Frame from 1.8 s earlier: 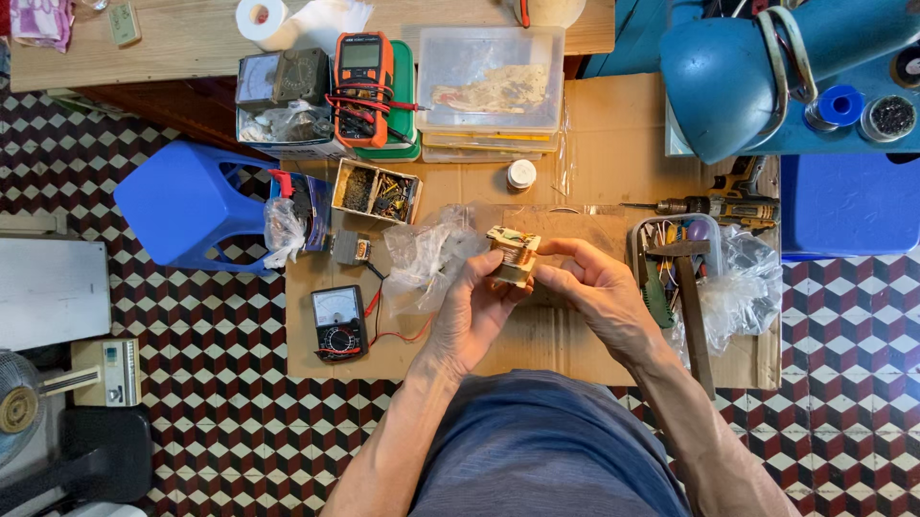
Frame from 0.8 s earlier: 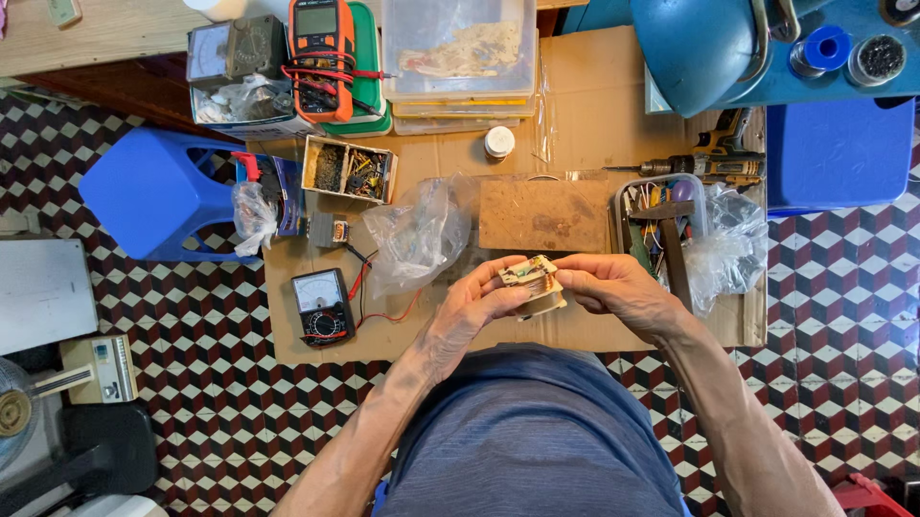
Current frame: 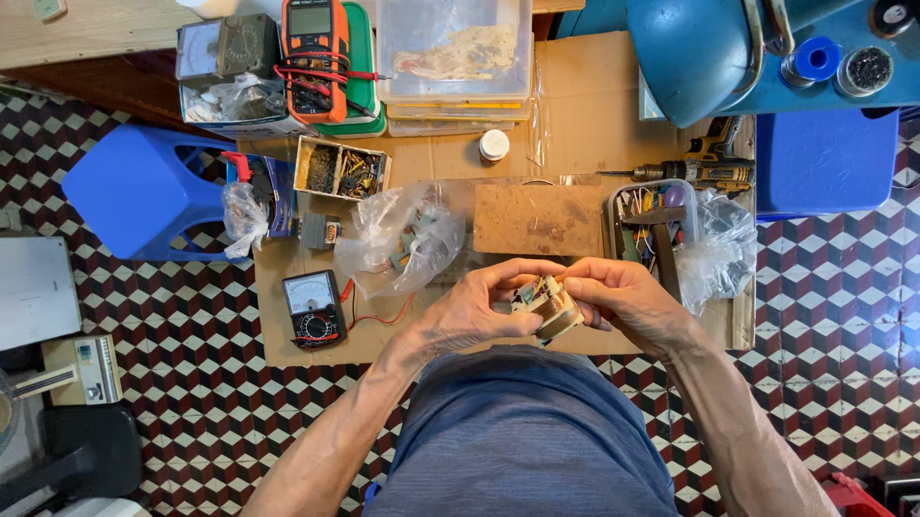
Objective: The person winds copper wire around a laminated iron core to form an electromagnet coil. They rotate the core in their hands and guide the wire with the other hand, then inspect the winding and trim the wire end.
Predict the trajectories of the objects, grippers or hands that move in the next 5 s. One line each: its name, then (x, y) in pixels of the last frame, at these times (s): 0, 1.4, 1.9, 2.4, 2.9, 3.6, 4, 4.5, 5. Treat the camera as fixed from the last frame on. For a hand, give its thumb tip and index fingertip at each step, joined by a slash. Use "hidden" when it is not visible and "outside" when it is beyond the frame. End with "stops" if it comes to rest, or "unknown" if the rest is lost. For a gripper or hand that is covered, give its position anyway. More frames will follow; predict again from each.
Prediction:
cream bobbin wound with copper wire: (548, 307) (544, 356) (541, 357) (541, 349) (533, 320) (547, 322) (552, 309) (542, 303) (536, 306)
left hand: (533, 327)/(558, 273) (543, 374)/(556, 329) (550, 372)/(544, 334) (538, 362)/(531, 326) (530, 338)/(534, 290) (542, 330)/(557, 289) (544, 325)/(555, 277) (540, 317)/(550, 265) (538, 323)/(557, 278)
right hand: (573, 280)/(560, 289) (571, 331)/(560, 337) (560, 330)/(552, 341) (564, 327)/(550, 331) (563, 312)/(552, 310) (581, 314)/(569, 311) (586, 294)/(573, 292) (573, 285)/(563, 285) (563, 289)/(569, 298)

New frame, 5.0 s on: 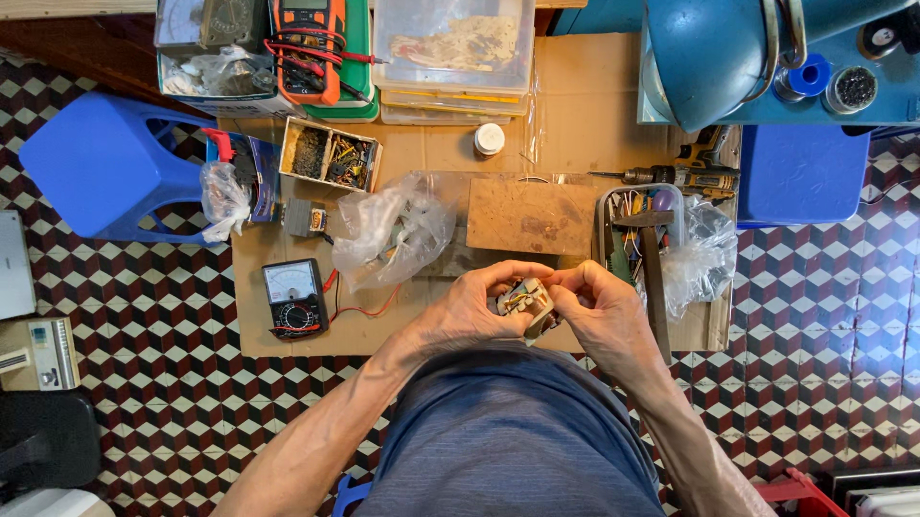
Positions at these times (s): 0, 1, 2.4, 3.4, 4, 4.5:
left hand: (528, 321)/(548, 277) (531, 324)/(542, 272) (526, 316)/(541, 256) (533, 312)/(544, 270) (531, 299)/(532, 262) (524, 298)/(531, 255)
right hand: (554, 288)/(558, 297) (559, 286)/(554, 287) (559, 273)/(561, 284) (555, 281)/(559, 289) (554, 284)/(554, 285) (551, 286)/(559, 273)

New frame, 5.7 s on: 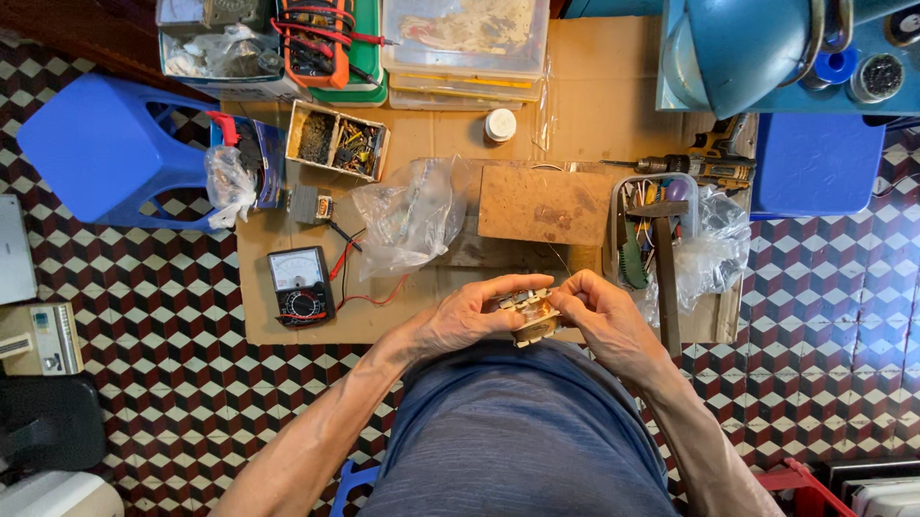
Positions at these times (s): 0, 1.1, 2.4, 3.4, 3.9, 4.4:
cream bobbin wound with copper wire: (530, 316) (522, 339) (516, 333) (510, 327) (516, 294) (524, 250)
left hand: (526, 320)/(550, 283) (526, 343)/(539, 316) (517, 323)/(532, 306) (509, 316)/(525, 285) (507, 287)/(503, 251) (509, 266)/(505, 234)
right hand: (558, 294)/(555, 306) (545, 324)/(545, 331) (536, 315)/(544, 329) (537, 310)/(543, 319) (545, 289)/(542, 292) (553, 263)/(557, 261)

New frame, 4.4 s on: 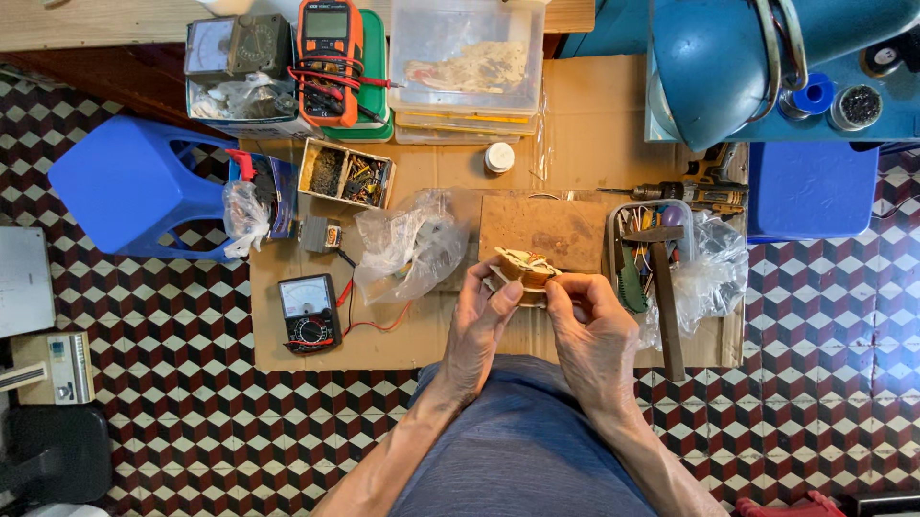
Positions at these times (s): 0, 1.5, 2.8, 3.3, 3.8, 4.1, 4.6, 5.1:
cream bobbin wound with copper wire: (525, 276) (520, 212) (579, 306) (550, 298) (521, 273) (513, 239) (514, 223) (518, 223)
left hand: (510, 291)/(506, 260) (510, 238)/(497, 188) (566, 358)/(545, 263) (541, 338)/(521, 263) (517, 311)/(505, 246) (512, 284)/(485, 221) (493, 238)/(496, 207) (479, 229)/(518, 226)
right hand: (553, 287)/(556, 286) (554, 283)/(553, 278) (563, 205)/(559, 202) (561, 228)/(564, 217) (546, 270)/(550, 256) (561, 313)/(555, 297) (574, 289)/(575, 276) (580, 276)/(582, 264)

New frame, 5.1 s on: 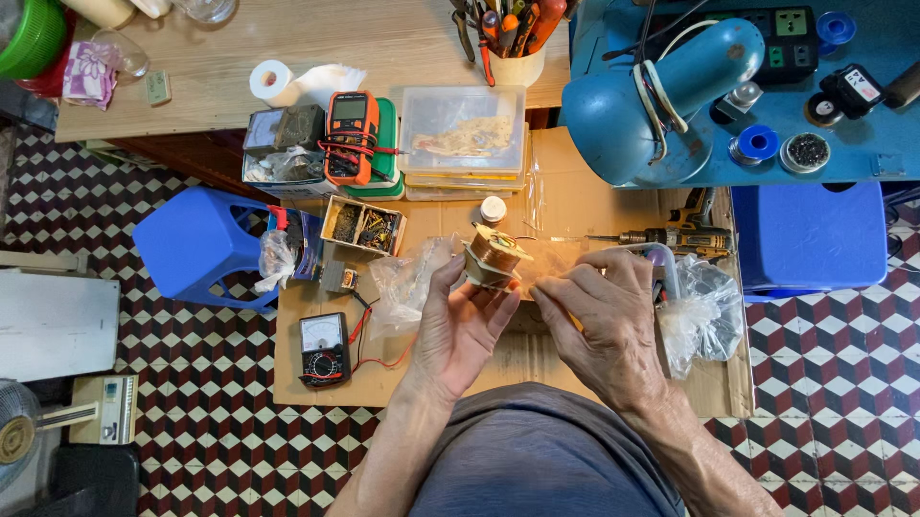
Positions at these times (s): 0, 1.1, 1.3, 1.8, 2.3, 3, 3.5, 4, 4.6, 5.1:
cream bobbin wound with copper wire: (494, 258) (514, 324) (514, 331) (510, 314) (508, 310) (506, 279) (489, 261) (496, 265) (496, 335) (505, 346)
left hand: (458, 262)/(498, 263) (483, 330)/(503, 289) (489, 351)/(501, 299) (499, 344)/(492, 284) (500, 343)/(492, 281) (494, 302)/(483, 258) (456, 266)/(478, 255) (453, 263)/(492, 264) (464, 355)/(493, 292) (472, 378)/(509, 308)
right hand: (541, 299)/(540, 287) (529, 266)/(529, 264) (519, 274)/(521, 268) (515, 286)/(514, 278) (513, 292)/(513, 283) (525, 323)/(523, 311) (526, 322)/(527, 313) (531, 300)/(527, 293) (531, 318)/(524, 311) (532, 320)/(527, 320)

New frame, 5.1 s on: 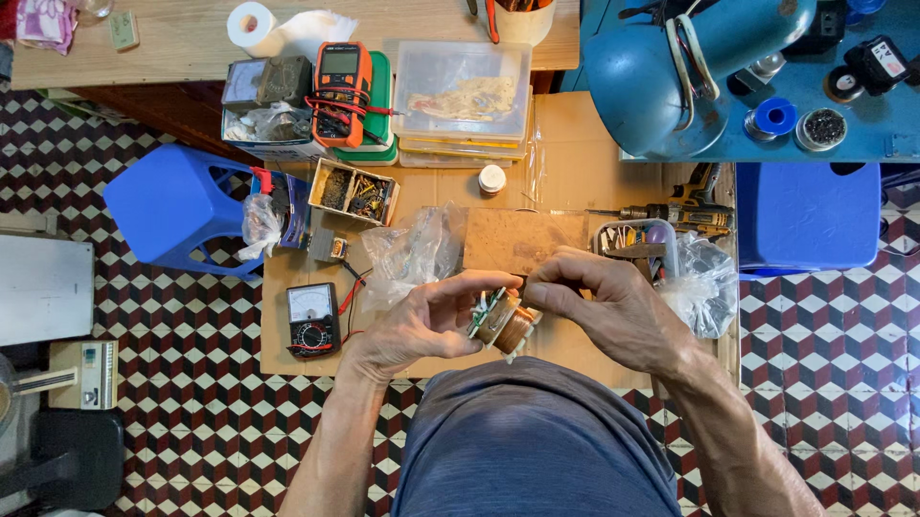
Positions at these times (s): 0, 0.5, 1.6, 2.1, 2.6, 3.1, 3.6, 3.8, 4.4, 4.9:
cream bobbin wound with copper wire: (505, 322) (504, 316) (494, 262) (491, 256) (498, 260) (501, 270) (527, 306) (525, 300) (511, 247) (499, 244)
left hand: (470, 353)/(510, 282) (482, 351)/(503, 279) (491, 294)/(473, 234) (483, 289)/(467, 230) (474, 266)/(475, 234) (476, 280)/(478, 244) (513, 335)/(506, 272) (515, 331)/(505, 269) (503, 269)/(484, 226) (495, 270)/(475, 223)
right hand: (534, 296)/(528, 296) (530, 292)/(524, 291) (523, 319)/(524, 306) (520, 326)/(518, 313) (523, 311)/(522, 301) (536, 280)/(528, 276) (526, 231)/(523, 227) (532, 244)/(530, 236) (543, 297)/(543, 285) (535, 310)/(534, 300)

